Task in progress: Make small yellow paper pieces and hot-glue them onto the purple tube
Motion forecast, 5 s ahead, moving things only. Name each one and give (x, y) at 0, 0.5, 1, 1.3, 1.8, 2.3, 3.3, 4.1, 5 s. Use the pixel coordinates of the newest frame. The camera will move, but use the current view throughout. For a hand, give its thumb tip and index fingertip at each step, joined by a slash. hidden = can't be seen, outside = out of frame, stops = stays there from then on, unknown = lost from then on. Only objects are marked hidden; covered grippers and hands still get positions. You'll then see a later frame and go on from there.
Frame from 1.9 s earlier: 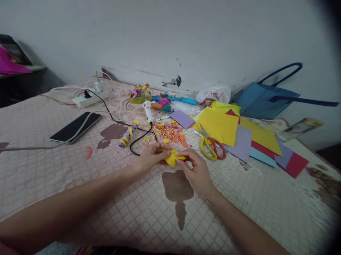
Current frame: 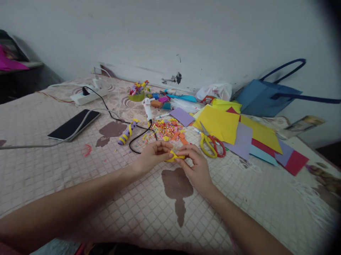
right hand: (179, 158)/(176, 155) (178, 159)/(177, 158) (177, 160)/(176, 159) (177, 161)/(177, 161) (179, 157)/(181, 149) (178, 160)/(180, 150) (178, 159)/(179, 150) (178, 159)/(178, 151) (178, 158)/(178, 153)

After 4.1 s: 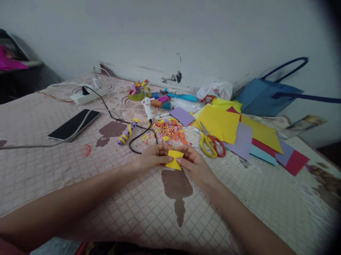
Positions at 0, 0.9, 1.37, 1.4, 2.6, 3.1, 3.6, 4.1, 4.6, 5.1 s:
left hand: (176, 159)/(174, 152) (176, 162)/(173, 150) (176, 162)/(172, 149) (176, 162)/(172, 149) (172, 156)/(172, 153) (171, 154)/(171, 153) (173, 154)/(175, 152) (175, 159)/(176, 156) (172, 158)/(176, 158) (172, 159)/(177, 158)
right hand: (177, 160)/(178, 151) (178, 158)/(177, 153) (178, 158)/(177, 157) (178, 158)/(177, 157) (181, 157)/(179, 156) (182, 156)/(180, 156) (183, 156)/(180, 156) (182, 157)/(180, 157) (181, 158)/(177, 158) (180, 159)/(176, 159)

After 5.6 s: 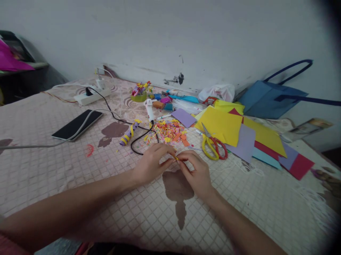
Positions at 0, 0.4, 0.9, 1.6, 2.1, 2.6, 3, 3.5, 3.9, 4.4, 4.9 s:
small yellow paper piece: (177, 159) (177, 159) (176, 160) (176, 157) (172, 165) (177, 161) (176, 157) (172, 153) (176, 147) stops
left hand: (173, 160)/(176, 157) (175, 160)/(176, 159) (177, 160)/(175, 161) (177, 158)/(173, 163) (176, 157)/(168, 165) (178, 161)/(170, 167) (178, 161)/(173, 166) (176, 147)/(173, 158) (181, 150)/(174, 159) (177, 148)/(171, 154) (175, 152)/(174, 153)
right hand: (181, 161)/(177, 161) (180, 161)/(177, 162) (178, 162)/(178, 165) (180, 158)/(180, 164) (176, 161)/(177, 169) (178, 158)/(179, 165) (178, 159)/(180, 163) (176, 149)/(176, 155) (180, 147)/(180, 152) (176, 152)/(178, 154) (177, 152)/(179, 152)

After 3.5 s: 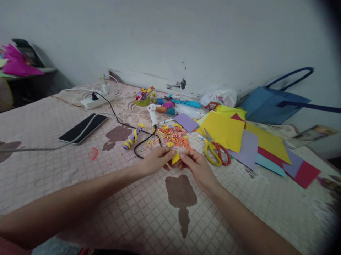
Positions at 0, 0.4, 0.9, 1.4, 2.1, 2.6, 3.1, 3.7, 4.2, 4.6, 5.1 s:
small yellow paper piece: (176, 158) (180, 153) (179, 157) (179, 155) (178, 158) (178, 158) (177, 159) (177, 162) (180, 160) (182, 163) (179, 160)
left hand: (180, 153)/(177, 163) (184, 156)/(177, 165) (180, 154)/(175, 159) (178, 157)/(177, 158) (178, 156)/(176, 158) (178, 155)/(177, 158) (177, 158)/(176, 159) (179, 158)/(175, 162) (180, 160)/(179, 160) (180, 160)/(178, 160) (180, 155)/(178, 160)
right hand: (180, 155)/(180, 160) (184, 152)/(184, 157) (180, 158)/(181, 159) (181, 158)/(183, 158) (182, 159)/(180, 158) (183, 160)/(181, 159) (182, 159)/(180, 158) (179, 158)/(180, 163) (181, 159)/(185, 165) (181, 159)/(181, 165) (182, 158)/(182, 165)

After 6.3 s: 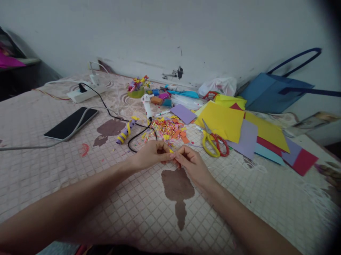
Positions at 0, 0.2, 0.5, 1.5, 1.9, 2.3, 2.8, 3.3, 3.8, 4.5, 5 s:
small yellow paper piece: (172, 152) (172, 152) (171, 156) (180, 145) (180, 150) (179, 150) (177, 152) (173, 133) (174, 117) (173, 120) (173, 121)
scissors with yellow and red handles: (213, 140) (213, 140) (213, 140) (202, 140) (195, 139) (195, 140) (192, 142) (192, 143) (186, 151) (184, 152) (183, 152)
left hand: (176, 156)/(171, 158) (174, 156)/(169, 157) (175, 153)/(168, 157) (183, 141)/(176, 148) (182, 146)/(176, 150) (183, 147)/(176, 152) (181, 150)/(174, 151) (173, 132)/(168, 135) (175, 116)/(174, 123) (175, 120)/(173, 125) (175, 121)/(173, 125)

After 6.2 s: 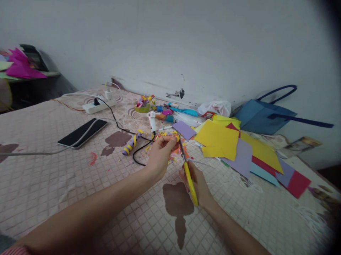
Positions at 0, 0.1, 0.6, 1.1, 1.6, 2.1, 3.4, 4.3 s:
small yellow paper piece: (177, 139) (177, 139) (176, 139) (175, 138) (172, 139) (171, 142) (183, 165) (182, 171)
scissors with yellow and red handles: (186, 167) (186, 167) (187, 167) (187, 167) (186, 167) (188, 165) (201, 155) (211, 157)
left hand: (178, 138)/(176, 141) (178, 138)/(175, 142) (177, 137)/(174, 141) (175, 136)/(173, 140) (174, 136)/(170, 139) (174, 140)/(170, 142) (186, 167)/(183, 162) (185, 172)/(180, 166)
right hand: (178, 171)/(184, 174) (178, 171)/(184, 174) (179, 170)/(185, 174) (179, 170)/(186, 175) (179, 172)/(186, 176) (183, 165)/(186, 177) (193, 161)/(197, 157) (184, 169)/(184, 169)

